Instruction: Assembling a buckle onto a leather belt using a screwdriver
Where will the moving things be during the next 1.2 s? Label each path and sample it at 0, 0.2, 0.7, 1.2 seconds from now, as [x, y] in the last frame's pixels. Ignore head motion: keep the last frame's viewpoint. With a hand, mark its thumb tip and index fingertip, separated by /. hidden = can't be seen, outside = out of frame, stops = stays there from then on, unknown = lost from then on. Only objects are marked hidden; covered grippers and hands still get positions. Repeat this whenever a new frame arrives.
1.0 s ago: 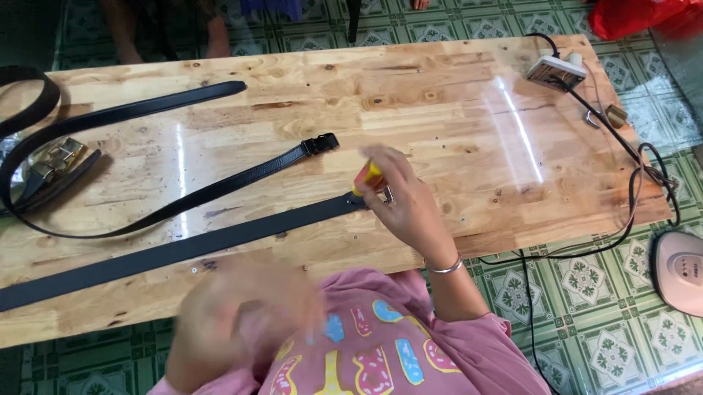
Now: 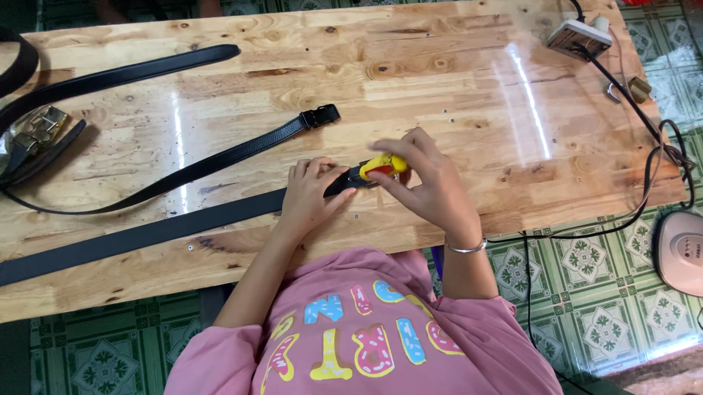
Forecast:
right hand: [373, 176]/[373, 143] [355, 178]/[365, 145] [379, 179]/[373, 140] [380, 183]/[369, 133]

